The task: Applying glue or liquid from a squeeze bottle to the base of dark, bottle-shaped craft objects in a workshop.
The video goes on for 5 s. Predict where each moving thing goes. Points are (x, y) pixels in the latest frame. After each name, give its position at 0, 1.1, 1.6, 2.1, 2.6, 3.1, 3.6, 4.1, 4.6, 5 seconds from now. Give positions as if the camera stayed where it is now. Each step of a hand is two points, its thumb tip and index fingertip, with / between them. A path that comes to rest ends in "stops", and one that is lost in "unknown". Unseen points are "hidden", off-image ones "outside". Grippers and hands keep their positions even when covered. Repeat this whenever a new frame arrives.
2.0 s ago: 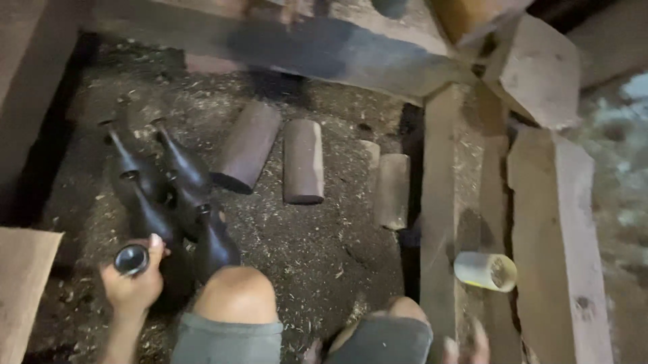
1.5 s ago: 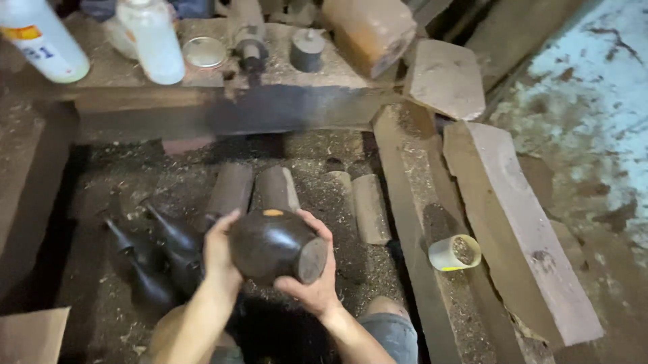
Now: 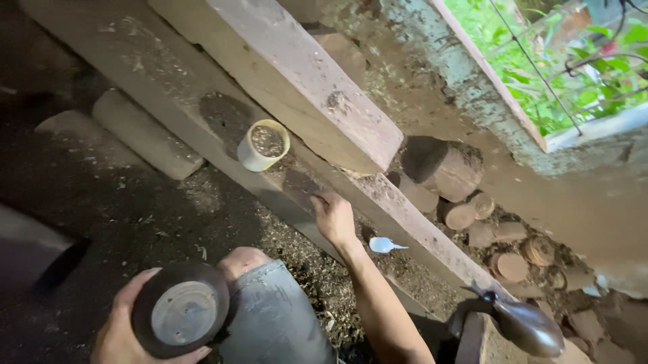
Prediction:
left hand: (197, 346)/(144, 269) (196, 346)/(137, 267) (200, 350)/(136, 278) (197, 346)/(131, 279) (197, 346)/(128, 278) (197, 348)/(133, 280) (194, 349)/(132, 279) (197, 346)/(133, 277) (195, 350)/(130, 275) (192, 353)/(124, 278)
right hand: (314, 200)/(317, 195) (221, 271)/(217, 266) (232, 322)/(188, 300) (234, 330)/(189, 319) (241, 312)/(196, 295) (228, 347)/(180, 313) (246, 335)/(205, 312) (242, 328)/(199, 294) (268, 144)/(272, 132) (264, 144)/(267, 137)

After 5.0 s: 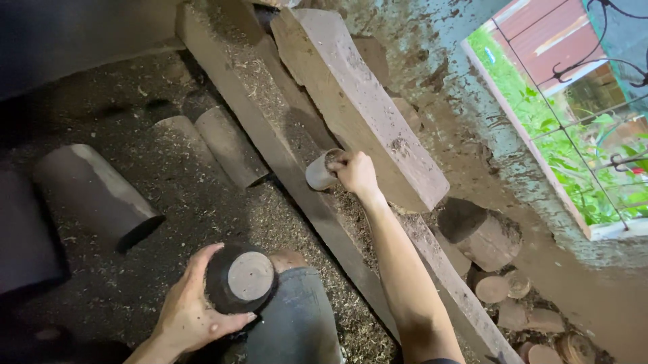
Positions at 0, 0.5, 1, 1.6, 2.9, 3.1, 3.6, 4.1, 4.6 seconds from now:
right hand: (331, 168)/(335, 164) (282, 256)/(285, 250) (286, 297)/(270, 266) (294, 302)/(270, 273) (291, 317)/(262, 281) (297, 318)/(270, 296) (301, 314)/(281, 288) (300, 313)/(274, 291) (294, 303)/(266, 274)

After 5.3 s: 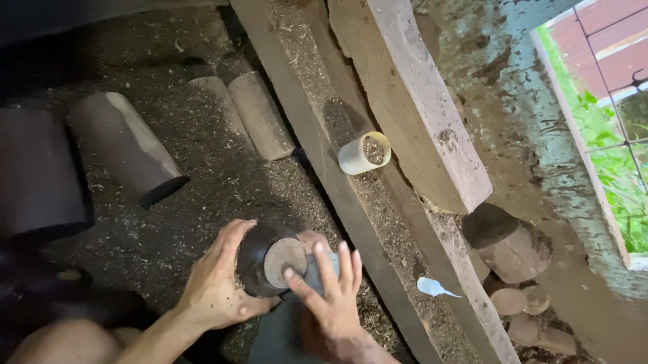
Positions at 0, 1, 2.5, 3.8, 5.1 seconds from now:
right hand: (311, 291)/(291, 267) (304, 291)/(288, 252) (373, 146)/(376, 141) (282, 336)/(295, 263) (280, 333)/(287, 273)

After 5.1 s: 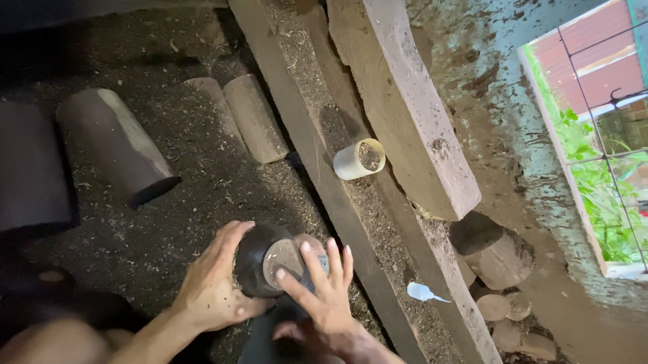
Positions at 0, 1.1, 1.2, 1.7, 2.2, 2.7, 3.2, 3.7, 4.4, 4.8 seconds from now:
right hand: (273, 336)/(282, 276) (280, 341)/(292, 275) (280, 340)/(295, 274) (273, 341)/(285, 280) (274, 339)/(284, 275) (270, 346)/(278, 283) (269, 334)/(284, 268) (271, 333)/(292, 268) (270, 329)/(291, 257) (269, 348)/(283, 278)

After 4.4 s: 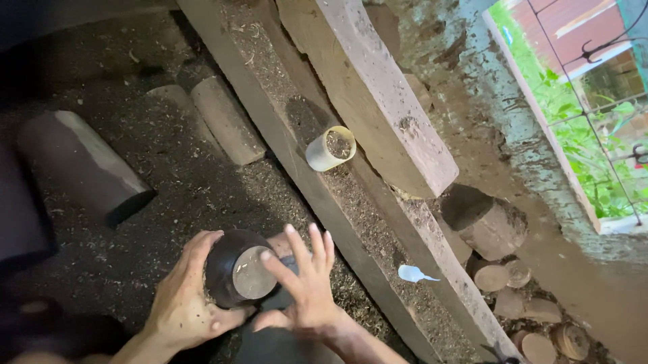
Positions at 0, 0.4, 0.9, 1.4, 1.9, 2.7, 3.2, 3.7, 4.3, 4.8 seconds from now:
right hand: (251, 334)/(264, 259) (251, 353)/(256, 282) (254, 333)/(264, 257) (253, 345)/(258, 269) (267, 344)/(272, 276) (256, 359)/(259, 281) (256, 339)/(257, 266) (267, 338)/(269, 266) (264, 337)/(269, 267) (253, 357)/(258, 284)

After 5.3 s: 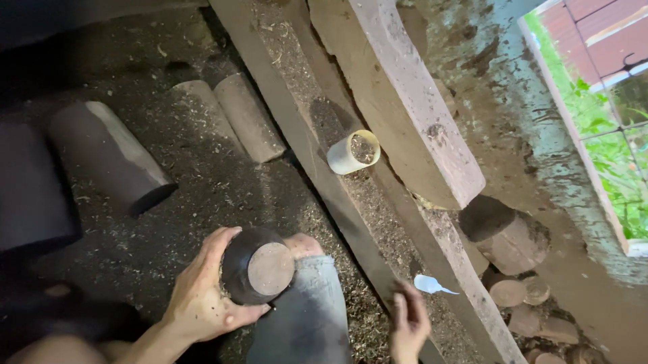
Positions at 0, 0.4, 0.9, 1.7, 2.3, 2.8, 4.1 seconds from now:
small glue squeeze bottle: (428, 285) (428, 285) (431, 276) (327, 300) (299, 294) (310, 280) (331, 273)
left hand: (262, 307)/(231, 226) (264, 311)/(240, 226) (270, 311)/(245, 227) (263, 317)/(234, 233) stops
right hand: (398, 298)/(403, 285) (423, 293)/(441, 294) (419, 283)/(429, 293) (344, 314)/(344, 279) (334, 309)/(337, 279) (339, 298)/(341, 272) (355, 288)/(355, 270)

